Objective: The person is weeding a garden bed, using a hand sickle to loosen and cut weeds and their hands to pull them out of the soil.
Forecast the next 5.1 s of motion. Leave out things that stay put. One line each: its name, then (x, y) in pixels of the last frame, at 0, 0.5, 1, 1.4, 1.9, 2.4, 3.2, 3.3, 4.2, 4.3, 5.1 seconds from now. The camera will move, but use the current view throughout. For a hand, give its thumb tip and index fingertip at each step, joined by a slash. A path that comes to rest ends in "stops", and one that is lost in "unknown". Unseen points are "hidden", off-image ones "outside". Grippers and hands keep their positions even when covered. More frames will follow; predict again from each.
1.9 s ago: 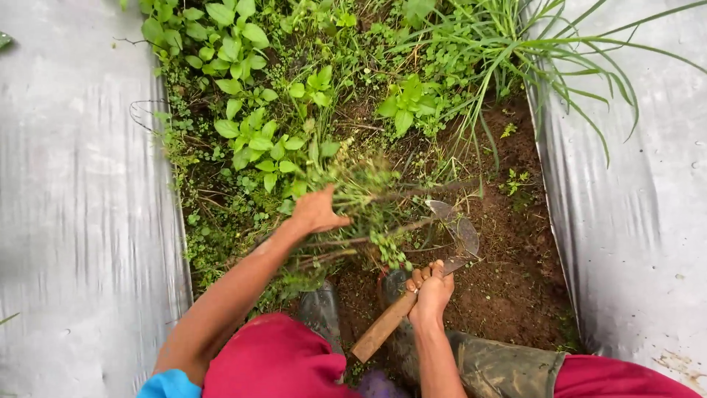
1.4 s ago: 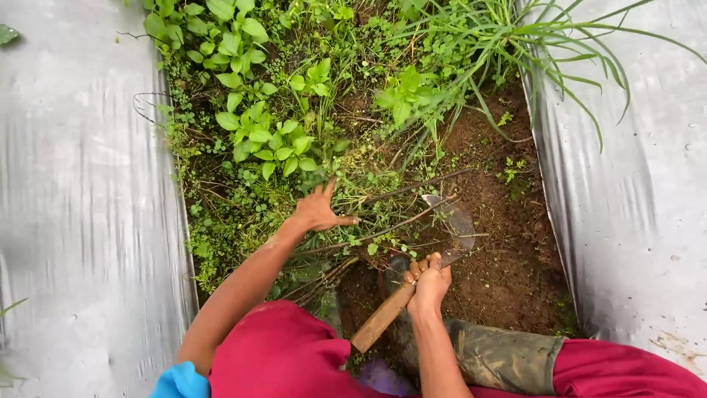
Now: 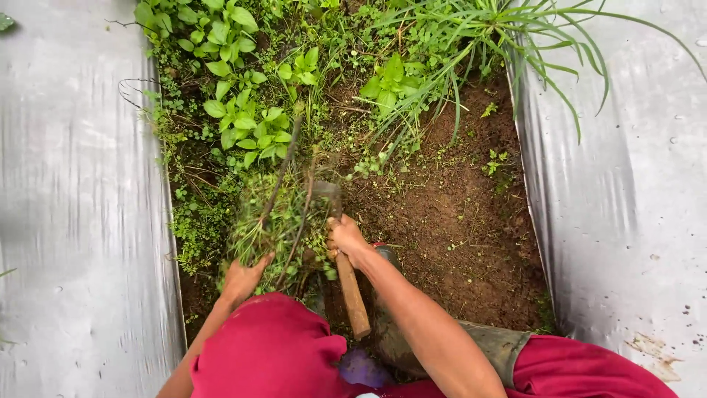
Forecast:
hand sickle with wooden handle: (339, 230) (393, 204) (406, 205) (458, 146) (416, 159) (421, 151) (451, 124) (408, 152) (443, 131) (394, 169) (338, 239)
bundle of cut weeds and twigs: (276, 227) (263, 266) stops
left hand: (278, 258)/(243, 263) (258, 308)/(224, 305) (255, 323)/(233, 295) (316, 218)/(323, 192) (322, 208)/(334, 185) (323, 207)/(333, 184) (322, 205)/(331, 182) (323, 203)/(332, 179) (335, 207)/(348, 182) (341, 205)/(353, 182) (323, 205)/(338, 188)
right hand: (333, 220)/(328, 225) (389, 187)/(387, 192) (396, 201)/(397, 204) (443, 140)/(461, 143) (404, 153)/(410, 153) (413, 142)/(420, 141) (439, 120)/(441, 120) (407, 145)/(403, 147) (424, 118)/(446, 124) (391, 157)/(394, 160) (333, 236)/(329, 236)

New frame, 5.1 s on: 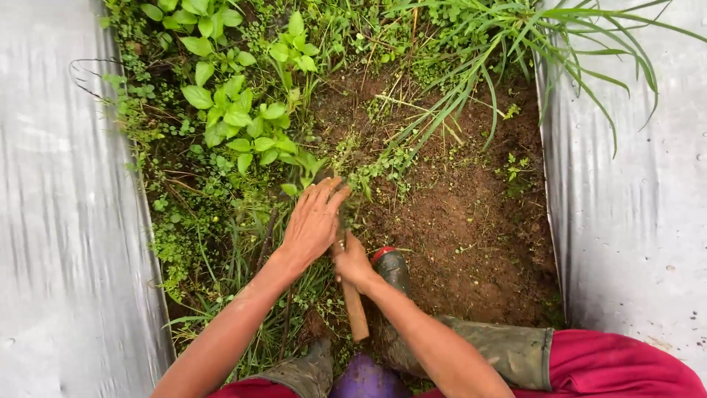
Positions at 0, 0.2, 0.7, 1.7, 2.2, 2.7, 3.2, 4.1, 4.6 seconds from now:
hand sickle with wooden handle: (342, 245) (391, 202) (351, 239) (404, 158) (345, 193) (331, 215) (323, 197) (380, 148) (343, 203)
left hand: (330, 212)/(346, 192) (321, 219)/(326, 198) (313, 217)/(315, 197) (292, 219)/(294, 200) (285, 216)/(288, 202) (279, 216)/(285, 201) (282, 214)/(288, 201) (263, 144)/(242, 115) (254, 204)/(263, 196)
right hand: (338, 243)/(333, 242) (378, 207)/(376, 204) (342, 238)/(339, 235) (390, 153)/(390, 153) (336, 194)/(333, 198) (319, 222)/(325, 227) (315, 198)/(318, 202) (368, 145)/(368, 152) (336, 211)/(340, 211)

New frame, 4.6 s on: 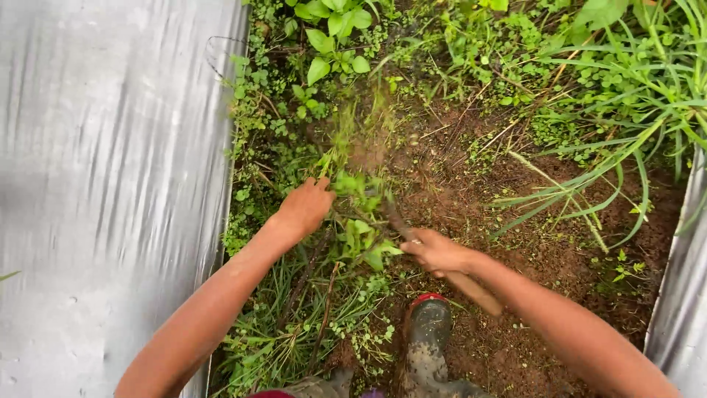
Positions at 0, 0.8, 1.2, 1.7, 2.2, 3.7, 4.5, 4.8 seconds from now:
hand sickle with wooden handle: (411, 238) (416, 142) (397, 212) (376, 240) (357, 220) (430, 230) (450, 192) (397, 261)
bundle of cut weeds and twigs: (320, 293) (321, 288) (327, 299) (339, 315) (338, 314) (339, 319) (337, 322) (330, 314)
left hand: (316, 206)/(326, 200) (307, 237)/(322, 230) (320, 281)/(325, 278) (343, 328)/(342, 316) (348, 329)/(346, 319) (351, 326)/(351, 315) (354, 327)/(353, 314) (315, 274)/(327, 253)
right hand: (404, 246)/(404, 243) (403, 140)/(403, 152) (388, 223)/(388, 226) (372, 253)/(375, 247) (345, 230)/(346, 237) (419, 233)/(419, 241) (434, 190)/(433, 191) (395, 269)/(392, 265)

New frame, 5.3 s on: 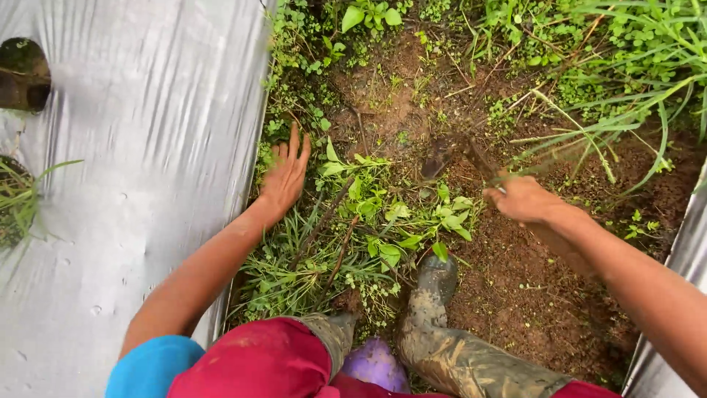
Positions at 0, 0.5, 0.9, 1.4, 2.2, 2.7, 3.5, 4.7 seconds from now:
hand sickle with wooden handle: (495, 184) (484, 177) (484, 174) (479, 171) (474, 169) (469, 170) (469, 166) (466, 165)
left hand: (294, 168)/(306, 136) (369, 203)/(364, 206) (307, 122)/(327, 92) (371, 149)/(352, 147) (348, 169)/(350, 168) (266, 190)/(277, 179) (301, 196)/(298, 174) (307, 218)/(316, 214)
right hand: (495, 200)/(498, 181) (481, 194)/(487, 189) (477, 194)/(486, 194) (475, 192)/(484, 202) (480, 193)/(480, 190) (473, 195)/(474, 186) (474, 187)/(475, 183) (473, 185)/(474, 177)

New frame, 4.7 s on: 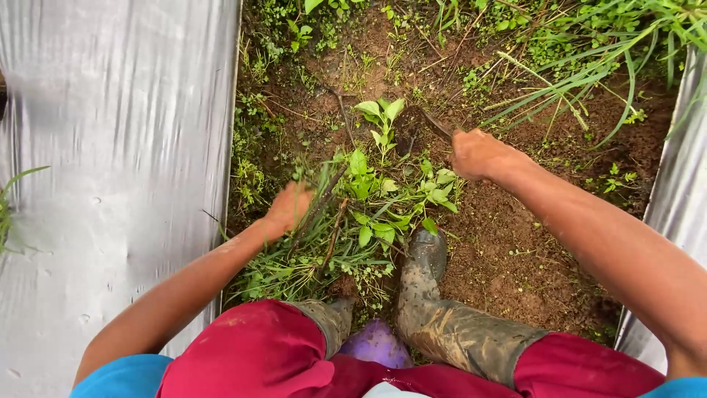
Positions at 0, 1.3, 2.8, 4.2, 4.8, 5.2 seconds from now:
hand sickle with wooden handle: (449, 137) (420, 125) (471, 92) (411, 82) (398, 73) (422, 13)
bundle of cut weeds and twigs: (337, 227) (354, 209) stops
left hand: (298, 208)/(307, 203) (342, 168)/(350, 132) (327, 149)/(329, 119) (334, 140)/(335, 111) (327, 137)/(330, 111) (331, 143)/(336, 115)
right hand: (457, 156)/(458, 149) (410, 122)/(408, 125) (461, 94)/(455, 92) (398, 98)/(403, 78) (388, 88)/(388, 83) (405, 17)/(410, 13)

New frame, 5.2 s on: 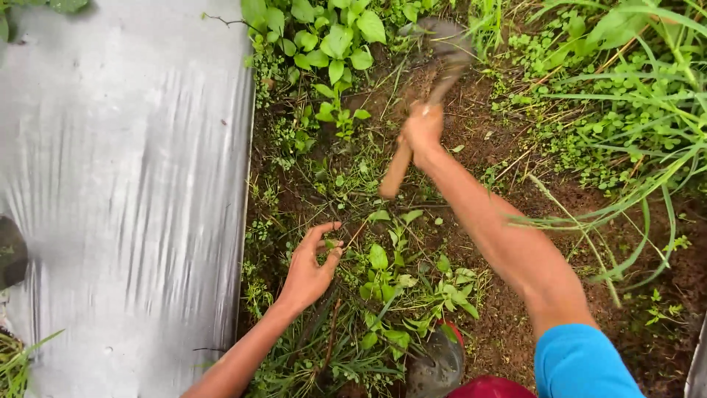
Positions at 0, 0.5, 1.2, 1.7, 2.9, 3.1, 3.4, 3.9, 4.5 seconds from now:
hand sickle with wooden handle: (429, 106) (437, 71) (408, 67) (403, 81) (407, 181) (409, 109) (364, 221) (352, 156) (415, 203)
bundle of cut weeds and twigs: (362, 315) (362, 315) (362, 315) (362, 315) (360, 298) (360, 297) (361, 304) (363, 298) (360, 292)
left hand: (333, 258)/(339, 226) (335, 257)/(337, 229) (327, 256)/(333, 227) (331, 257)/(339, 230) (319, 267)/(330, 260) (319, 279)/(328, 276) (322, 293)/(326, 294) (323, 293)/(323, 302) (307, 294)/(324, 292)
right hand: (411, 111)/(416, 106) (426, 63)/(424, 67) (400, 65)/(399, 66) (392, 80)/(390, 80) (396, 185)/(400, 191) (395, 108)/(401, 108) (362, 232)/(361, 226) (349, 172)/(350, 176) (410, 216)/(401, 182)

